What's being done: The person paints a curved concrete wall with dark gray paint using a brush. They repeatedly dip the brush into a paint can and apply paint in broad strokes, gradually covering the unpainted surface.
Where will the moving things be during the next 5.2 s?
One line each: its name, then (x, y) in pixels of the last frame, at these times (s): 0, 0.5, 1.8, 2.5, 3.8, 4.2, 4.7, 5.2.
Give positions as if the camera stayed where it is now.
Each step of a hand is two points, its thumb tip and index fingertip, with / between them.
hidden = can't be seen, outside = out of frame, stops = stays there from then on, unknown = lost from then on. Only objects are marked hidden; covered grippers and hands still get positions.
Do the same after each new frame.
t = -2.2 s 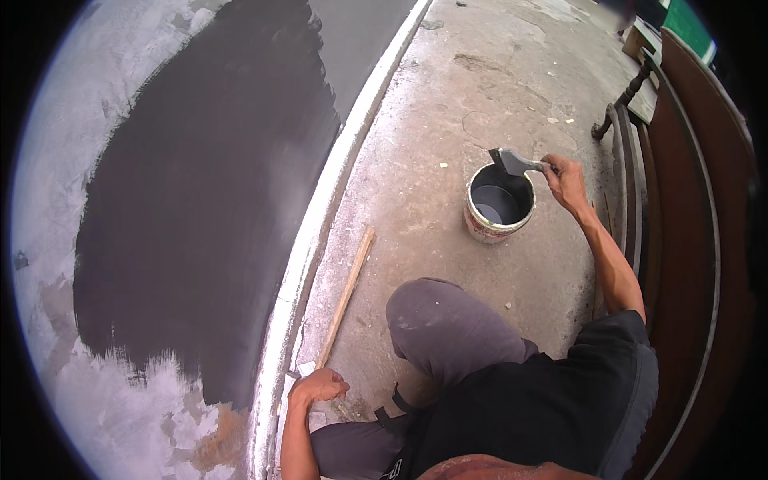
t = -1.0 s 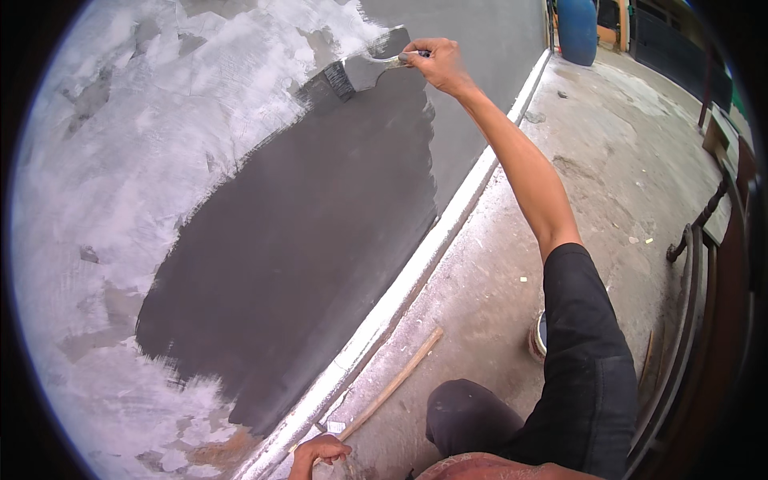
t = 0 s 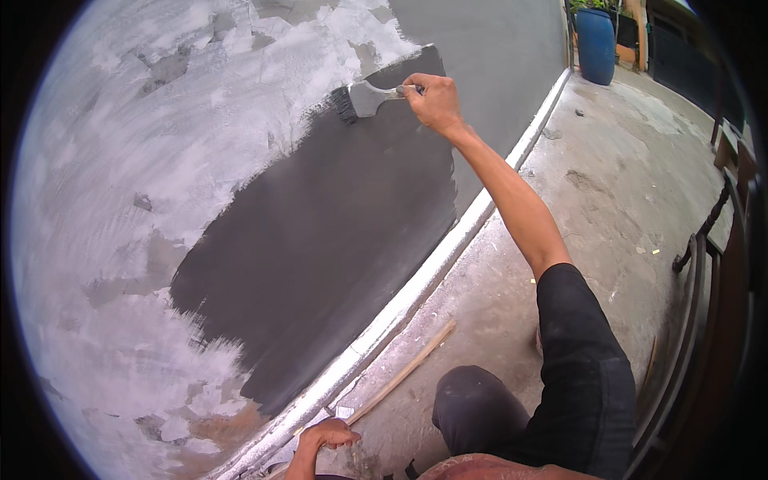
wide gray paintbrush: (376, 96) (311, 150) (224, 230) (184, 315) (577, 316) (582, 309) (576, 318) (587, 301)
left hand: (360, 437)/(346, 445) (365, 447)/(354, 453) (364, 468)/(353, 464) (362, 460)/(350, 459) (357, 446)/(349, 448) (359, 442)/(350, 445) (361, 436)/(352, 439) (372, 436)/(360, 440)
right hand: (405, 88)/(407, 88) (323, 164)/(328, 165) (250, 217)/(252, 212) (205, 310)/(211, 306) (589, 309)/(592, 307) (595, 308)/(597, 307) (596, 308)/(598, 309) (602, 304)/(603, 300)

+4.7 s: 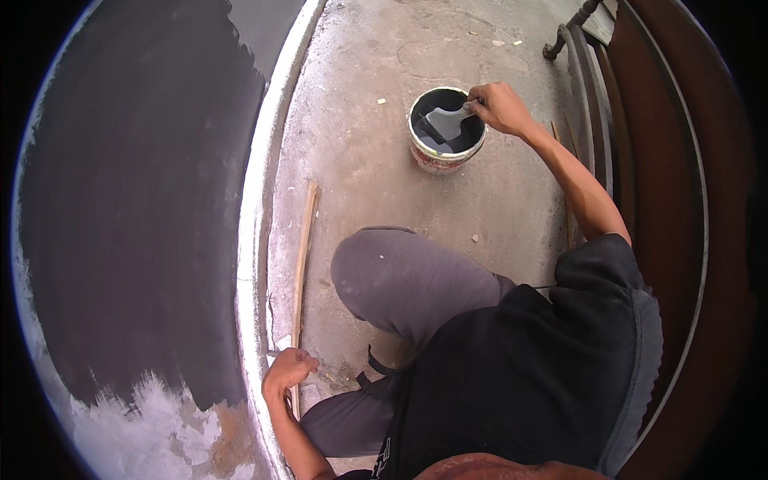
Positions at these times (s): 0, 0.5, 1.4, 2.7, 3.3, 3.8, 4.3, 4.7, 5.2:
wide gray paintbrush: (451, 121) (456, 99) (447, 105) outside hidden hidden hidden hidden hidden
right hand: (472, 102)/(475, 104) (476, 97)/(476, 93) (474, 100)/(470, 93) outside unknown

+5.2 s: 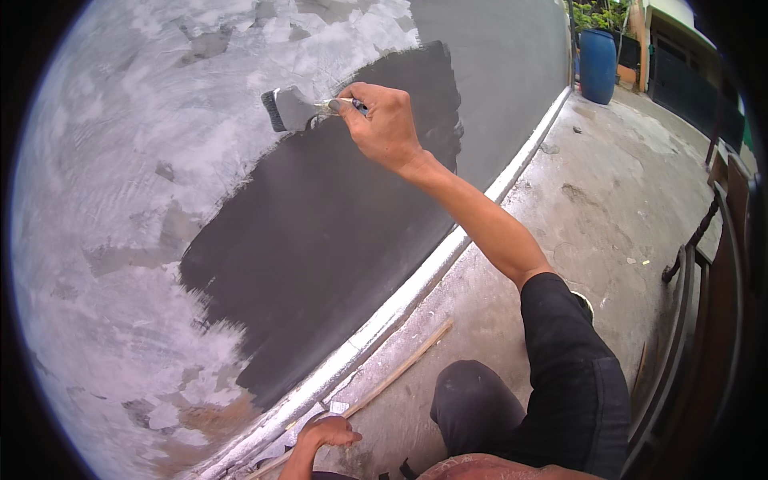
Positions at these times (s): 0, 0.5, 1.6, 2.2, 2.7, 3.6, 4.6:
wide gray paintbrush: (306, 109) (428, 60) (494, 140) (568, 322) (580, 305) stops
right hand: (340, 105)/(343, 104) (441, 59)/(447, 63) (534, 124)/(535, 130) (580, 314)/(583, 312) (591, 311)/(593, 306) (594, 307)/(594, 302) (596, 304)/(593, 296)

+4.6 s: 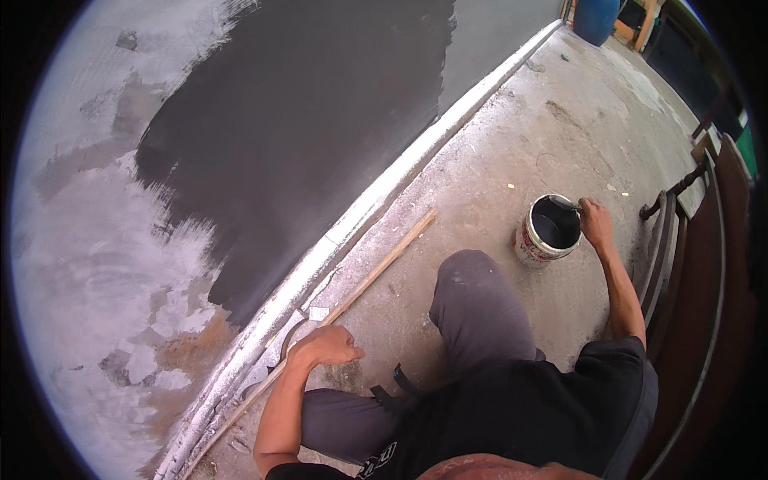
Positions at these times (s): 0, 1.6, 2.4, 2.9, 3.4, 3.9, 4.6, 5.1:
wide gray paintbrush: (565, 205) (146, 107) (89, 184) outside (113, 163) outside (409, 74) (557, 178)
left hand: (361, 354)/(340, 357) (361, 361)/(345, 366) (364, 368)/(346, 367) (367, 371)/(350, 368) (360, 367)/(344, 368) (366, 365)/(351, 370) (370, 355)/(358, 361) (357, 360)/(341, 359)
right hand: (583, 212)/(581, 204) (206, 65)/(214, 59) (118, 170)/(125, 169) outside (141, 141)/(149, 134) outside (470, 81)/(463, 84) (567, 208)/(564, 205)

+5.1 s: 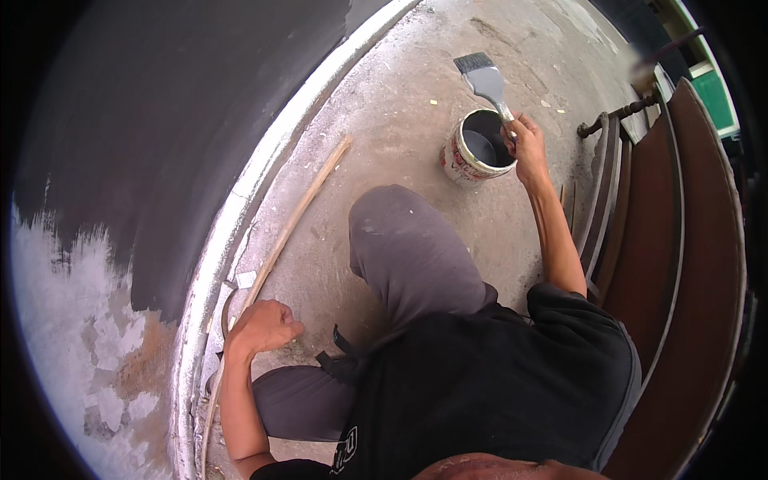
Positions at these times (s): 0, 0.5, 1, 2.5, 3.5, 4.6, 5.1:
wide gray paintbrush: (491, 91) (463, 102) (499, 106) (480, 121) (548, 52) hidden hidden
white paint bucket with red label: (481, 146) (481, 146) (481, 146) (489, 137) (531, 105) hidden hidden
left hand: (297, 329)/(281, 331) (380, 207)/(384, 198) (450, 158)/(451, 155) (458, 154)/(461, 153) (245, 284)/(256, 268) unknown
right hand: (505, 123)/(500, 120) (465, 138)/(470, 143) (493, 144)/(491, 140) (484, 147)/(482, 150) (550, 84)/(550, 98) unknown

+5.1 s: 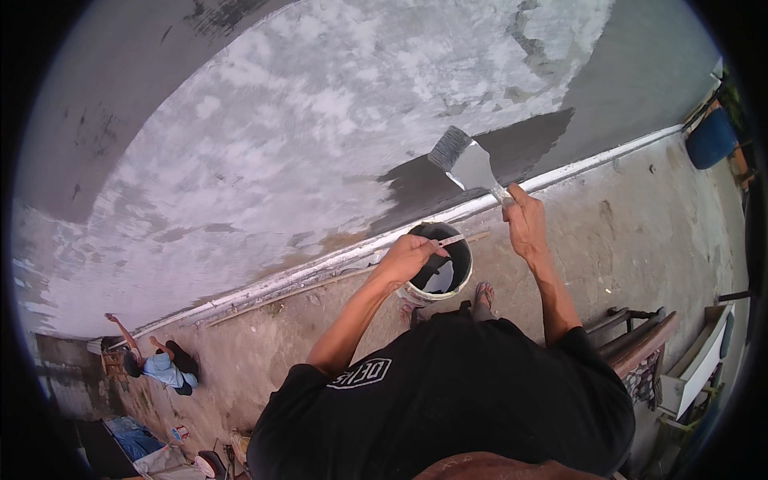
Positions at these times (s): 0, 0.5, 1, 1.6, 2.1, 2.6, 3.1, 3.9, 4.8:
wide gray paintbrush: (479, 173) (472, 224) (402, 244) (420, 212) (443, 239) (451, 215) (429, 211) (425, 236) (408, 211)
white paint bucket with red label: (434, 262) (408, 250) (400, 255) (415, 241) (451, 238) (457, 237) (424, 234) (406, 247) (389, 242)
left hand: (438, 243)/(443, 256) (387, 238)/(395, 248) (378, 237)/(389, 245) (388, 222)/(395, 235) (413, 217)/(418, 230) (416, 210)/(426, 215) (406, 199)/(417, 219) (384, 206)/(400, 228) (364, 202)/(378, 225)
right hand: (506, 205)/(507, 207) (514, 225)/(512, 217) (417, 245)/(425, 239) (438, 231)/(447, 223) (459, 231)/(461, 225) (463, 216)/(469, 209) (448, 222)/(444, 207) (436, 229)/(433, 225) (424, 219)/(421, 210)

